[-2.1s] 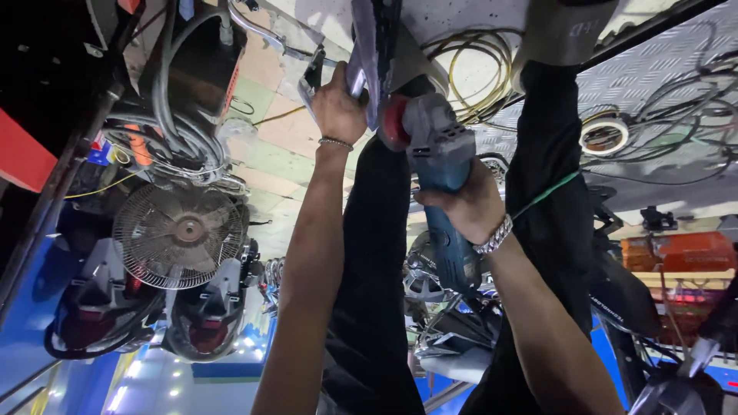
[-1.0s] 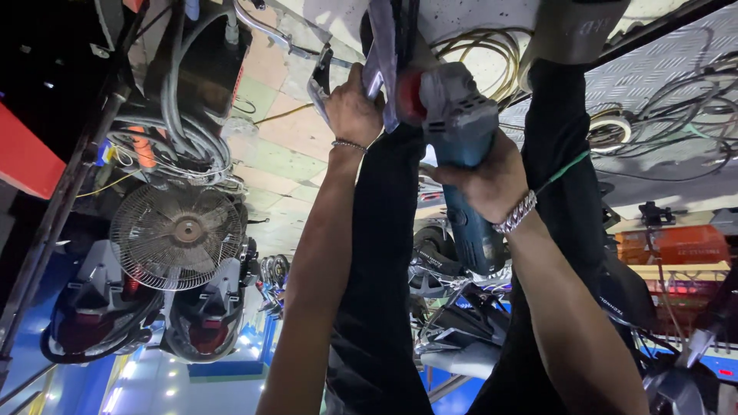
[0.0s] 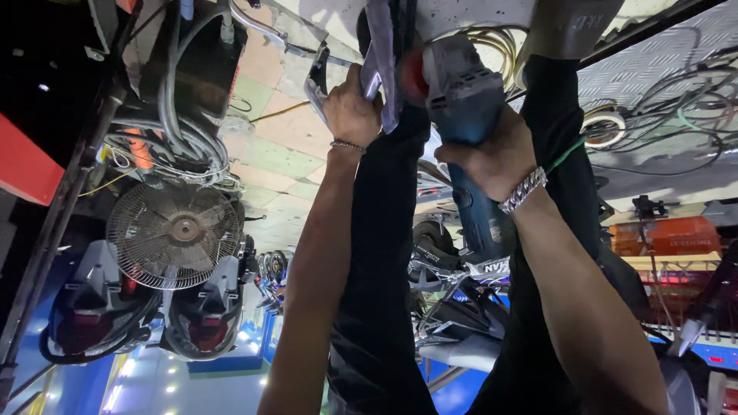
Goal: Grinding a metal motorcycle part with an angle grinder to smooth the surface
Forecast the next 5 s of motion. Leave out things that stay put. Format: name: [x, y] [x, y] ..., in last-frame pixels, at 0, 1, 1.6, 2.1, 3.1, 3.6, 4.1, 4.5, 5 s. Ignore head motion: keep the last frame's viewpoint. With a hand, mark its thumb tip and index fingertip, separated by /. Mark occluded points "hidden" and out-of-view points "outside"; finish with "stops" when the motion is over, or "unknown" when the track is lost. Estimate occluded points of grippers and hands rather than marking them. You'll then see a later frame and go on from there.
teal angle grinder with red disc: [467, 127] [484, 50] [518, 83] [646, 147] [508, 197] [503, 208] [501, 198] [501, 191] [503, 190]
silver metal motorcycle bracket: [383, 55] [385, 54] [370, 59] [386, 60] [389, 73] [393, 73] [396, 66] [390, 71] [389, 71]
left hand: [377, 98]/[363, 75] [376, 98]/[360, 69] [369, 94]/[354, 71] [437, 101]/[413, 72] [396, 76]/[396, 87] [422, 101]/[405, 85] [429, 96]/[412, 77] [395, 77]/[389, 91] [386, 69]/[377, 91]
right hand: [435, 156]/[463, 110] [436, 44]/[466, 20] [480, 86]/[504, 39] [596, 169]/[620, 133] [485, 230]/[526, 173] [486, 242]/[523, 182] [479, 236]/[527, 169] [479, 230]/[519, 172] [481, 230]/[522, 178]

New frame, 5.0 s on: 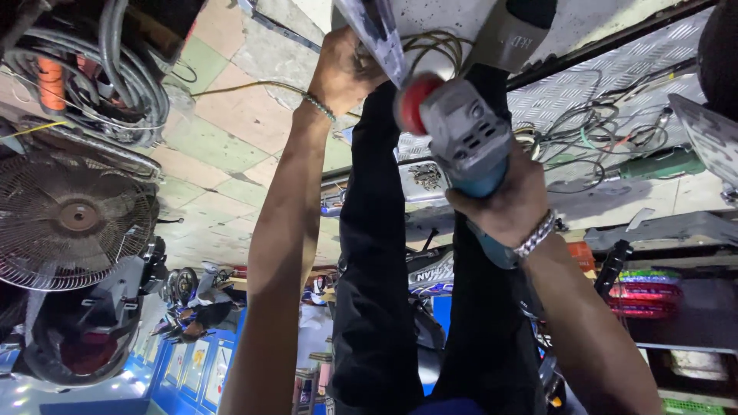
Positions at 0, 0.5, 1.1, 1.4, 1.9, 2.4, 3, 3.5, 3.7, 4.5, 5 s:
teal angle grinder with red disc: [470, 156] [478, 158] [477, 155] [479, 146] [478, 147] [475, 146] [480, 130] [481, 113] [482, 104] [498, 71] [469, 131]
silver metal motorcycle bracket: [376, 32] [406, 36] [417, 32] [409, 32] [409, 33] [405, 34] [388, 47] [384, 47] [382, 46] stops
left hand: [373, 30]/[361, 51] [409, 71]/[403, 37] [416, 70]/[408, 29] [408, 76]/[400, 42] [407, 76]/[404, 34] [404, 78]/[401, 35] [395, 79]/[393, 42] [394, 86]/[390, 45] [393, 84]/[390, 44] [389, 88]/[387, 48] [385, 84]/[388, 43]
right hand: [449, 193]/[487, 146] [456, 189]/[501, 154] [458, 188]/[502, 150] [460, 181]/[501, 138] [462, 184]/[502, 140] [455, 181]/[496, 134] [454, 171]/[492, 114] [450, 156]/[499, 93] [451, 151]/[500, 87] [458, 114]/[506, 45] [446, 172]/[482, 123]

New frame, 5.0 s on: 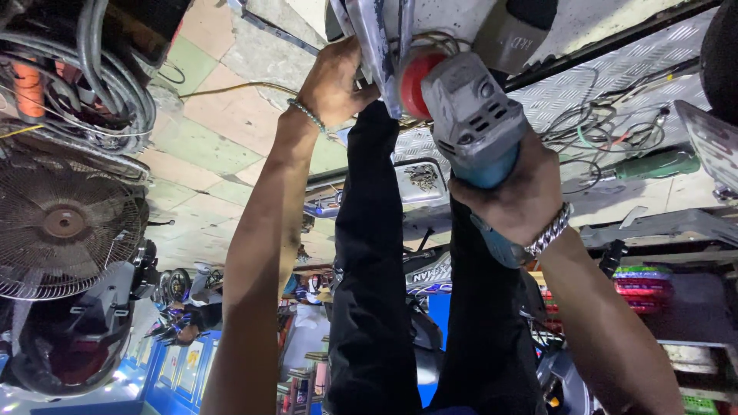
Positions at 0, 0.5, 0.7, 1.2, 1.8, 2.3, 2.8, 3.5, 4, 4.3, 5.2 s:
teal angle grinder with red disc: [475, 138] [470, 131] [487, 101] [464, 149] [470, 146] [478, 143] [489, 121] [511, 95] [547, 59] [529, 49] [552, 33]
silver metal motorcycle bracket: [377, 48] [376, 47] [376, 49] [399, 35] [405, 32] [410, 32] [407, 40] [412, 44] stops
left hand: [385, 87]/[388, 44] [385, 89]/[389, 39] [385, 90]/[386, 48] [391, 85]/[392, 29] [385, 87]/[390, 35] [397, 84]/[392, 39] [395, 90]/[395, 43] [396, 92]/[394, 43] [384, 94]/[393, 45] [377, 94]/[391, 43] [370, 98]/[386, 45]
right hand: [451, 182]/[489, 130] [443, 184]/[482, 127] [454, 157]/[507, 90] [451, 189]/[490, 138] [454, 192]/[489, 140] [455, 191]/[503, 123] [458, 172]/[503, 116] [469, 149]/[521, 91] [492, 114]/[571, 39] [487, 99]/[565, 20] [495, 88]/[556, 12]

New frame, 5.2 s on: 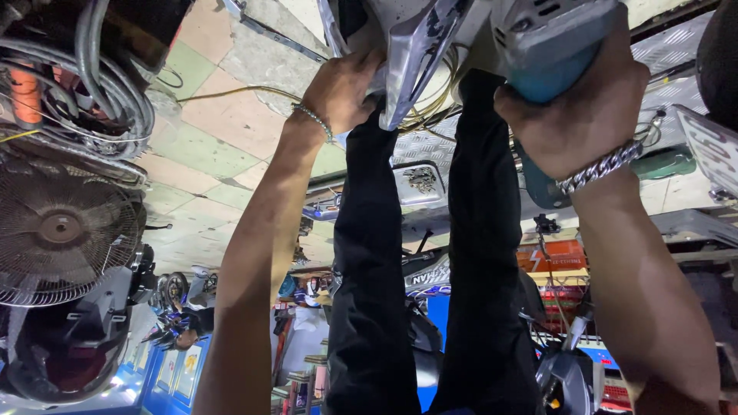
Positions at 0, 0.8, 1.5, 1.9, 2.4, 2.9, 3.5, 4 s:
teal angle grinder with red disc: [551, 44] [522, 60] [512, 57] [491, 67] [487, 70] [482, 76] [465, 143] [494, 98]
silver metal motorcycle bracket: [413, 52] [406, 53] [387, 48] [391, 43] [387, 49] [386, 51] [396, 38] [375, 46]
left hand: [370, 105]/[386, 53] [369, 105]/[383, 50] [376, 95]/[379, 40] [385, 88]/[384, 48] [377, 87]/[383, 46] [376, 87]/[375, 48] [387, 90]/[384, 36] [389, 92]/[380, 65]
right hand: [495, 97]/[555, 23] [472, 112]/[538, 39] [516, 66]/[532, 31] [463, 121]/[529, 51] [460, 124]/[528, 50] [455, 133]/[516, 75] [451, 191]/[492, 151] [469, 156]/[523, 74]

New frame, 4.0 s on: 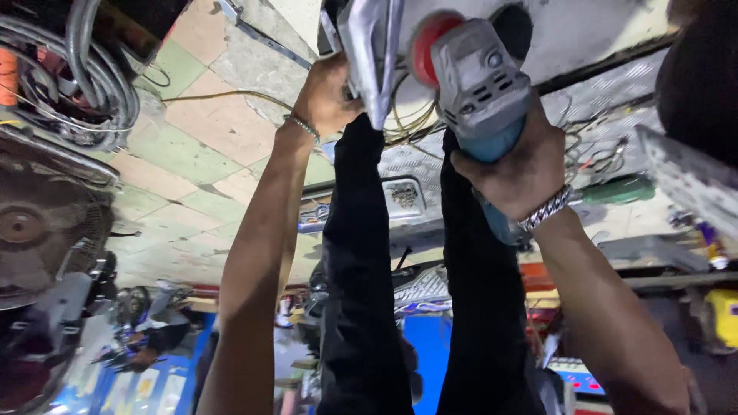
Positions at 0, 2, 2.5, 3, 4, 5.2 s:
teal angle grinder with red disc: [479, 104] [510, 92] [505, 90] [492, 94] [501, 96] [507, 97]
silver metal motorcycle bracket: [369, 52] hidden hidden [384, 32] [411, 43] [422, 29]
right hand: [455, 157]/[506, 84] [505, 129]/[535, 89] [498, 133]/[528, 91] [491, 136]/[525, 78] [493, 139]/[526, 92] [498, 141]/[535, 92]

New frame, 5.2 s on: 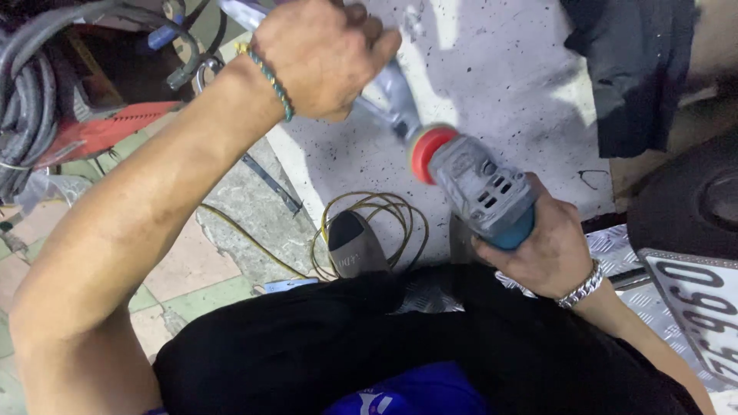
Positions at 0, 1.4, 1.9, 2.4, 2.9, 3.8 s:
teal angle grinder with red disc: [479, 188] [494, 183] [487, 183] [479, 189] stops
silver metal motorcycle bracket: [386, 86] [409, 90] [412, 90] [419, 88] [421, 86] [429, 76]
left hand: [353, 82]/[366, 44] [386, 96]/[398, 53] [379, 102]/[395, 49] [379, 96]/[397, 50] [385, 93]/[400, 49] [381, 87]/[398, 32]
right hand: [473, 243]/[509, 184] [483, 237]/[530, 184] [482, 241]/[522, 184] [476, 243]/[515, 188] [475, 243]/[516, 184] [480, 241]/[522, 182]

